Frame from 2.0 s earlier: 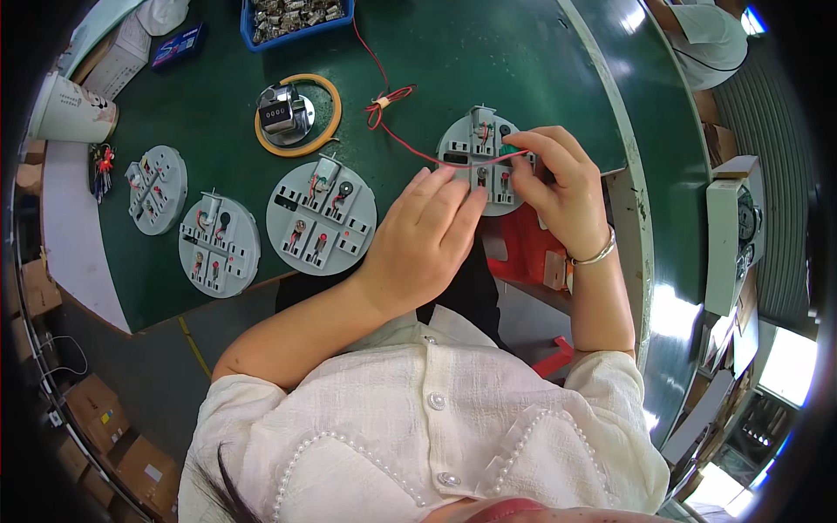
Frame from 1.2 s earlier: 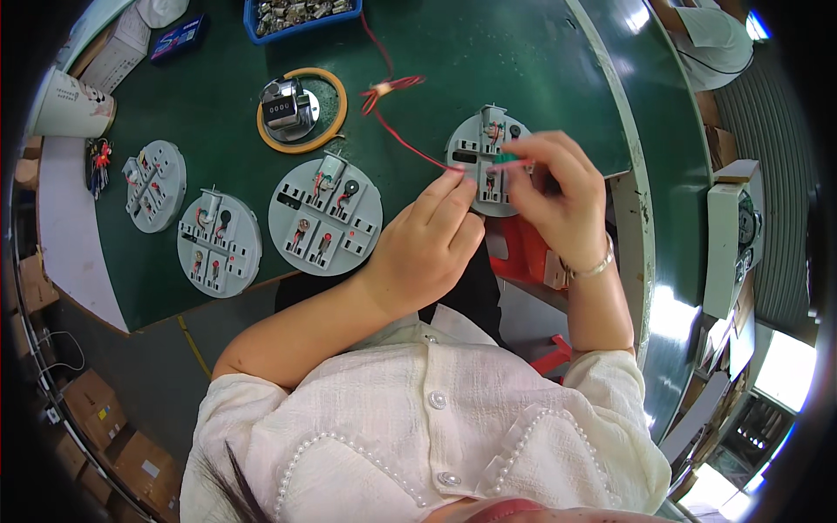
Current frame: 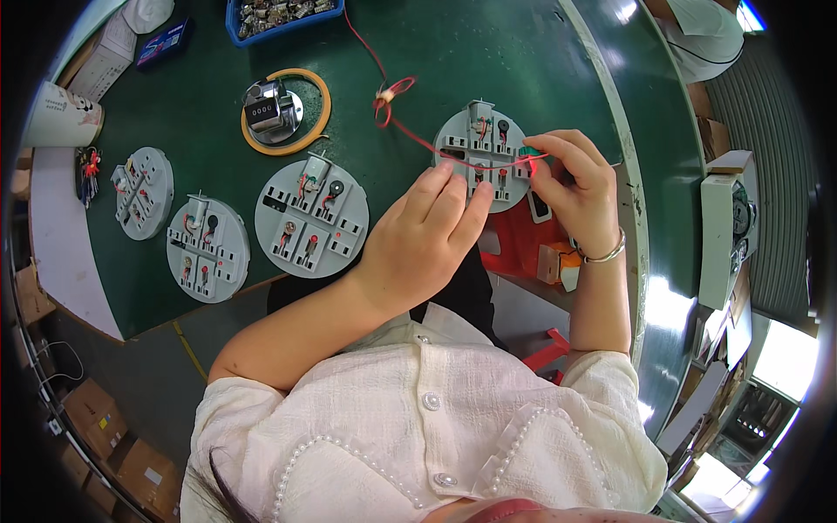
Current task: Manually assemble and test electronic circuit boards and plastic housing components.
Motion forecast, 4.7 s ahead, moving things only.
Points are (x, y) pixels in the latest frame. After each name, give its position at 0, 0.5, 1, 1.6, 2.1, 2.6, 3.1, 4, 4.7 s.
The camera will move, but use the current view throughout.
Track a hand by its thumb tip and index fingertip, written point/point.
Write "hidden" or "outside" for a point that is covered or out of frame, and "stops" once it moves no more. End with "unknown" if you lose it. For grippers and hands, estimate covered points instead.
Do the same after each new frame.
green test plug with red wire: (530, 160) (528, 172) (423, 164) (280, 119) (394, 186) (428, 166) (425, 168) (397, 220) (458, 193)
round gray component housing: (483, 158) (483, 157) (491, 155) (657, 128) (685, 314) stops
round gray component housing: (311, 217) (311, 217) (311, 217) (311, 217) (315, 225) (390, 182) (400, 183) stops
left hand: (464, 216)/(485, 186) (466, 216)/(485, 184) (426, 185)/(430, 158) (284, 123)/(270, 118) (358, 258)/(331, 188) (410, 233)/(387, 136) (423, 234)/(385, 131) (414, 231)/(382, 129) (420, 237)/(409, 147)
right hand: (542, 163)/(533, 141) (540, 181)/(530, 160) (489, 207)/(481, 167) (624, 115)/(626, 94) (410, 197)/(406, 167) (440, 177)/(436, 149) (432, 182)/(424, 154) (408, 229)/(395, 210) (466, 203)/(457, 179)

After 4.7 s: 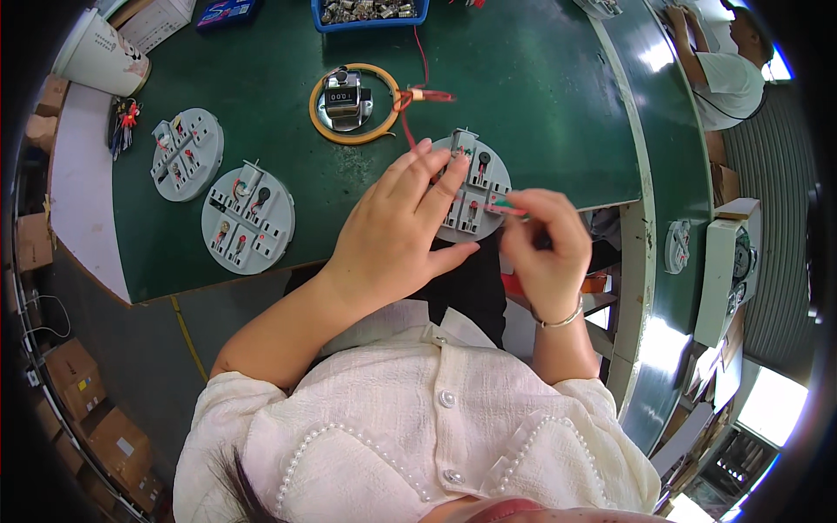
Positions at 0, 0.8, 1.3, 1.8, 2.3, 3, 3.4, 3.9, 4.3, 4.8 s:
green test plug with red wire: (504, 205) (504, 200) (500, 211) (382, 198) (386, 192) (529, 178) (525, 180) (501, 177) (472, 159) (454, 218)
round gray component housing: (466, 188) (466, 184) (470, 187) (552, 160) (683, 170) (697, 212) stops
round gray component housing: (247, 220) (247, 220) (247, 220) (247, 220) (247, 220) (257, 213) (451, 188) (470, 184) (468, 183) (476, 180)
left hand: (460, 241)/(470, 156) (465, 242)/(468, 154) (461, 245)/(471, 153) (420, 179)/(376, 65) (413, 163)/(384, 67) (279, 267)/(272, 221) (446, 248)/(455, 195) (462, 237)/(458, 172) (465, 232)/(462, 141) (466, 235)/(462, 134)
right hand: (508, 216)/(506, 192) (511, 211)/(512, 187) (508, 218)/(510, 193) (532, 195)/(554, 150) (656, 154)/(666, 137) (508, 178)/(506, 166) (509, 180)/(508, 163) (498, 182)/(494, 160) (481, 177)/(478, 154) (472, 223)/(467, 201)

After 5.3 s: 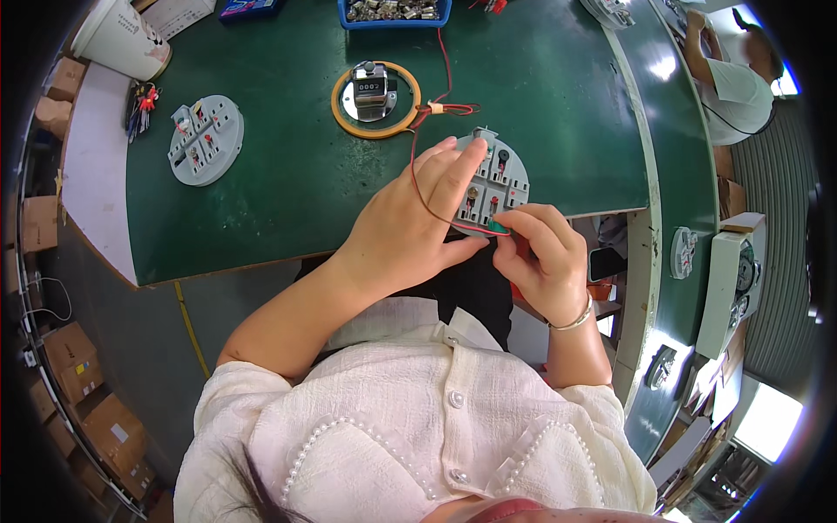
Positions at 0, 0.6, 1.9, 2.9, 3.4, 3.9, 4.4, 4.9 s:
green test plug with red wire: (497, 226) (495, 220) (524, 205) (457, 212) stops
round gray component housing: (485, 184) (488, 188) (490, 179) (699, 170) (701, 228) (758, 325) stops
left hand: (475, 236)/(481, 140) (477, 234)/(486, 143) (476, 241)/(488, 166) outside unknown
right hand: (505, 234)/(501, 214) (500, 229)/(497, 210) (532, 216)/(532, 197) (699, 175)/(706, 173) (660, 159)/(672, 151) (573, 122)/(577, 110) (574, 125)/(577, 118) (572, 126)/(574, 122)

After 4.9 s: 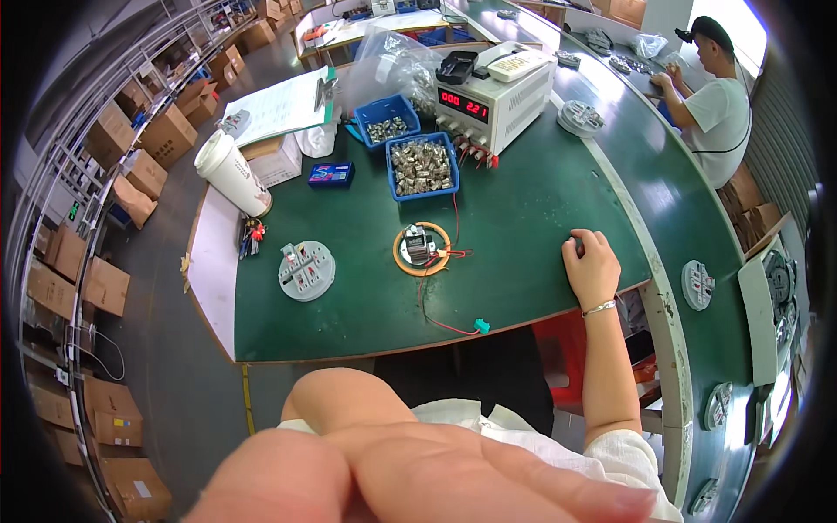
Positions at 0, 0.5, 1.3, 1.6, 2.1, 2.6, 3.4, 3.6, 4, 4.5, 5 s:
round gray component housing: (581, 118) (581, 118) (581, 118) (581, 118) (581, 118) (581, 118) (581, 118) (584, 130) (594, 175) (582, 259) (620, 274)
round gray component housing: hidden hidden hidden hidden (580, 115) (580, 115) (556, 130) (547, 152) (525, 242) (512, 232) (434, 291)
round gray component housing: hidden hidden hidden hidden (578, 125) (578, 125) (553, 141) (544, 165) (528, 262) (495, 243) (495, 243)
small dark-handled screwdriver: (578, 245) (579, 246) (581, 248) (588, 249) (578, 250) hidden hidden hidden hidden hidden (615, 347)
left hand: outside/(623, 501) (306, 507)/(401, 414) (232, 303)/(327, 65) (288, 357)/(393, 115) (510, 352)/(523, 349) (497, 335)/(509, 330) (494, 350)/(503, 341) (490, 346)/(502, 336) (526, 281)/(526, 221) (521, 269)/(503, 206) (371, 280)/(460, 253)

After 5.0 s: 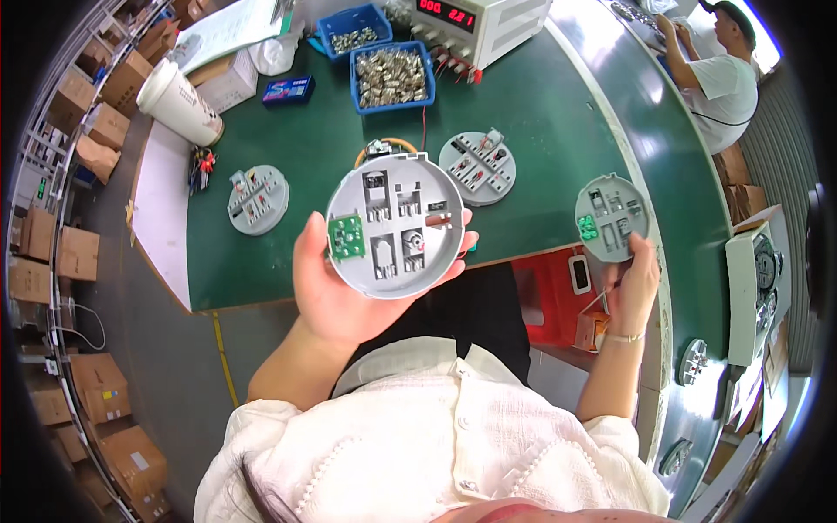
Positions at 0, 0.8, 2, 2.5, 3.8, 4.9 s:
green test plug with red wire: (473, 247) hidden (492, 233) (474, 232) (444, 258) (464, 268)
round gray component housing: (612, 218) (516, 238) (572, 193) stops
round gray component housing: (394, 226) (391, 262) (431, 246) (458, 245) (463, 234) (465, 244)
small dark-handled screwdriver: (599, 297) (502, 320) (526, 249) hidden hidden hidden
left hand: (317, 211)/(430, 176) (289, 246)/(396, 196) (453, 283)/(437, 211) (468, 287)/(449, 208) (462, 279)/(437, 198) (460, 285)/(459, 221)
right hand: (621, 232)/(614, 228) (541, 259)/(534, 228) (495, 237)/(495, 220) (480, 242)/(478, 224) (458, 273)/(451, 254) (469, 285)/(465, 266)

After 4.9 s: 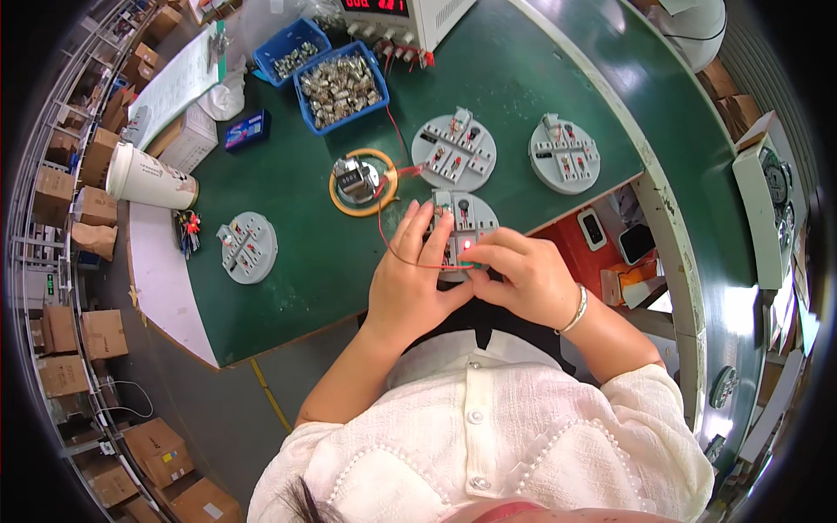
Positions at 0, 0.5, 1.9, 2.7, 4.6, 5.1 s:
green test plug with red wire: (466, 260) (486, 231) (574, 139) (541, 147) (576, 153) (572, 158)
right hand: (477, 274)/(468, 256) (494, 245)/(481, 224) (581, 145)/(573, 131) (554, 152)/(545, 135) (583, 164)/(575, 147) (579, 166)/(573, 150)

